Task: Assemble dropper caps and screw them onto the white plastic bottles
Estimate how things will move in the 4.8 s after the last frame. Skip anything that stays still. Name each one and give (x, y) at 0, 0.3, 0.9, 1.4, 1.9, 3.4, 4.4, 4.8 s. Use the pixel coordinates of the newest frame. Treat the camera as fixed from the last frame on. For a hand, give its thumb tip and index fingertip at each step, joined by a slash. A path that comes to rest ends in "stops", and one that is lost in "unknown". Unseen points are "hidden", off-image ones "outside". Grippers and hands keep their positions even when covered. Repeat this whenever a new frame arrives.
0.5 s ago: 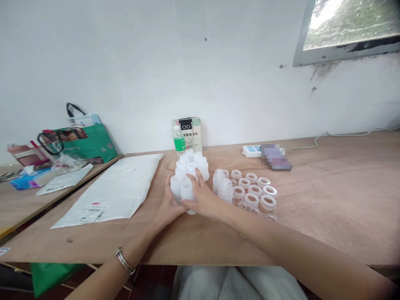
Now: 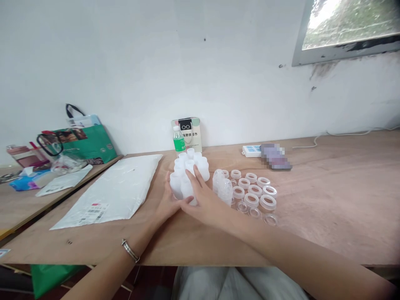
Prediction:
clear screw ring: (267, 203) (267, 203) (269, 201) (222, 127) (224, 167) (223, 183) (204, 169) (186, 177)
clear silicone dropper tip: hidden (212, 214) (212, 175) (213, 126) (222, 168) (224, 180) (210, 163) (210, 159)
left hand: (189, 197)/(172, 173) (188, 195)/(164, 170) (217, 217)/(219, 216) (219, 140)/(223, 118) (227, 178)/(227, 162) (238, 189)/(228, 172) (211, 176)/(207, 163) (190, 181)/(187, 169)
right hand: (182, 202)/(186, 169) (261, 170)/(255, 157) (265, 201)/(266, 198) (227, 131)/(221, 124) (231, 166)/(224, 163) (230, 176)/(227, 181) (239, 165)/(237, 160) (240, 163)/(237, 158)

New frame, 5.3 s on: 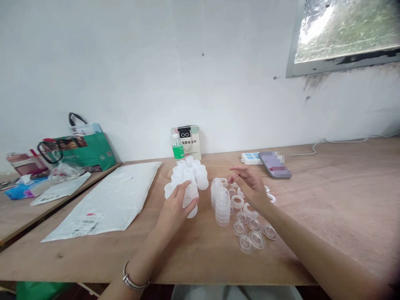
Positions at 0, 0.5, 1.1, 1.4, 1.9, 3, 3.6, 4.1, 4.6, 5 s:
white plastic bottle: (191, 200) (228, 190) (231, 187) (235, 176) (239, 170) (234, 184) (228, 185) (232, 180) (230, 186) (228, 190)
clear screw ring: (188, 188) (208, 168) (206, 175) (216, 162) (225, 152) (212, 174) (209, 172) (215, 167) (212, 175) (209, 181)
clear silicone dropper tip: (204, 165) (202, 160) (197, 170) (208, 156) (219, 144) (203, 169) (201, 167) (207, 161) (204, 170) (198, 178)
clear dome cap: hidden hidden hidden hidden (217, 186) (200, 169) (200, 168) (207, 161) (202, 170) (197, 178)
left hand: (193, 198)/(191, 184) (217, 175)/(206, 158) (203, 177)/(199, 166) (199, 176)/(198, 157) (217, 188)/(222, 179) (204, 176)/(197, 161) (213, 181)/(199, 158) (209, 179)/(188, 151) (203, 182)/(187, 152) (211, 183)/(202, 169)
right hand: (234, 175)/(230, 170) (226, 206)/(229, 174) (224, 193)/(226, 177) (236, 179)/(235, 169) (245, 168)/(242, 164) (232, 182)/(229, 176) (223, 192)/(220, 171) (228, 190)/(224, 172) (227, 194)/(223, 174) (224, 197)/(221, 175)

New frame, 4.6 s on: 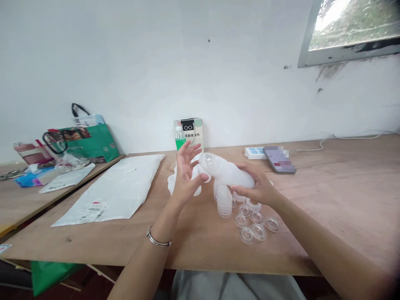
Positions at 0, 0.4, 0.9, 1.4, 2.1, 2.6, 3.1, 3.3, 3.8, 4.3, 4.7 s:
white plastic bottle: (236, 177) (235, 180) (235, 193) (235, 195) (239, 191) (266, 158) (262, 163) stops
clear screw ring: (216, 167) (214, 172) (212, 182) (212, 184) (215, 178) (269, 150) (264, 153) stops
clear silicone dropper tip: (208, 162) (202, 169) (199, 179) (199, 180) (204, 174) hidden hidden hidden hidden hidden hidden
clear dome cap: (207, 162) (201, 168) (196, 178) (196, 180) (200, 173) (272, 144) (266, 148) stops
stack of clear dome caps: (224, 201) (224, 201) (224, 201) (224, 201) (224, 201) (224, 201) (224, 201) (224, 201) (220, 193) (215, 180) (213, 177)
left hand: (209, 172)/(192, 142) (216, 173)/(207, 160) (220, 186)/(213, 178) (221, 190)/(212, 178) (221, 190)/(214, 171) (201, 162)/(208, 158) (212, 167)/(213, 163) (231, 191)/(227, 173) (228, 192)/(226, 177) (224, 178)/(216, 162) (237, 194)/(240, 189)
right hand: (231, 186)/(228, 166) (228, 189)/(226, 166) (232, 198)/(220, 181) (234, 199)/(217, 187) (238, 194)/(220, 185) (260, 160)/(266, 155) (259, 156)/(273, 149) (268, 148)/(271, 144) (258, 152)/(257, 153) (248, 157)/(248, 159) (242, 192)/(242, 187)

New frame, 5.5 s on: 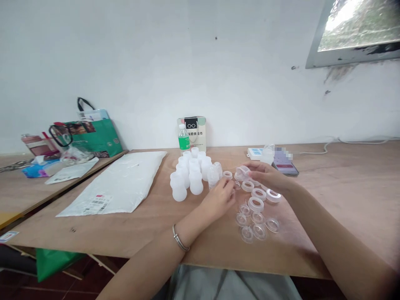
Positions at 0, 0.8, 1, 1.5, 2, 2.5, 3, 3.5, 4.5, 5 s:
clear screw ring: (242, 173) (224, 185) (222, 189) (215, 188) (221, 185) (221, 192) (218, 183) (209, 204) (207, 198) (207, 198)
clear silicone dropper tip: (236, 186) (216, 188) (216, 190) (216, 188) (222, 183) (224, 189) (222, 182) (210, 203) (206, 195) hidden
clear screw ring: (256, 204) (256, 204) (256, 204) (256, 204) (256, 204) (256, 204) (256, 204) (256, 204) (251, 193) (234, 175)
clear silicone dropper tip: hidden hidden hidden hidden hidden hidden hidden (243, 209) (244, 206) (217, 177)
left hand: (232, 193)/(237, 190) (233, 197)/(221, 187) (236, 201)/(220, 190) (234, 192)/(216, 179) (233, 191)/(227, 177) (234, 196)/(227, 186) (228, 188)/(220, 178) (207, 205)/(213, 201) (245, 206)/(244, 205) (223, 179)/(221, 174)
right hand: (246, 174)/(238, 170) (227, 190)/(219, 178) (227, 193)/(218, 182) (224, 194)/(218, 191) (227, 184)/(222, 184) (222, 189)/(225, 189) (227, 182)/(225, 183) (228, 177)/(228, 179) (255, 202)/(249, 194) (239, 178)/(230, 170)

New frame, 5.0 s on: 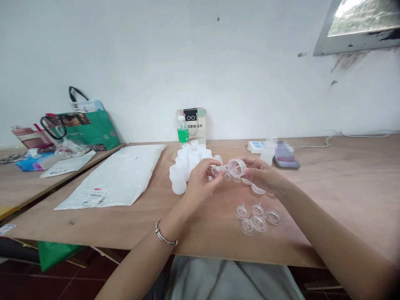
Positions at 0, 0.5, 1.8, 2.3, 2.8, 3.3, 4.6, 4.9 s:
clear screw ring: (236, 167) (228, 166) (226, 185) (226, 184) (229, 189) (228, 187) (224, 179) (232, 186)
clear silicone dropper tip: (219, 170) (217, 166) (222, 181) (226, 183) (230, 187) (229, 184) (230, 175) (235, 181)
left hand: (224, 171)/(222, 167) (219, 172)/(219, 159) (233, 183)/(225, 173) (235, 184)/(226, 177) (240, 194)/(232, 180) (239, 190)/(230, 178) (231, 185)/(225, 174) (232, 182)/(228, 174)
right hand: (241, 171)/(231, 163) (236, 168)/(229, 159) (235, 182)/(225, 179) (230, 184)/(226, 184) (228, 189)/(230, 185) (230, 189)/(232, 186) (233, 174)/(233, 175) (235, 182)/(236, 181)

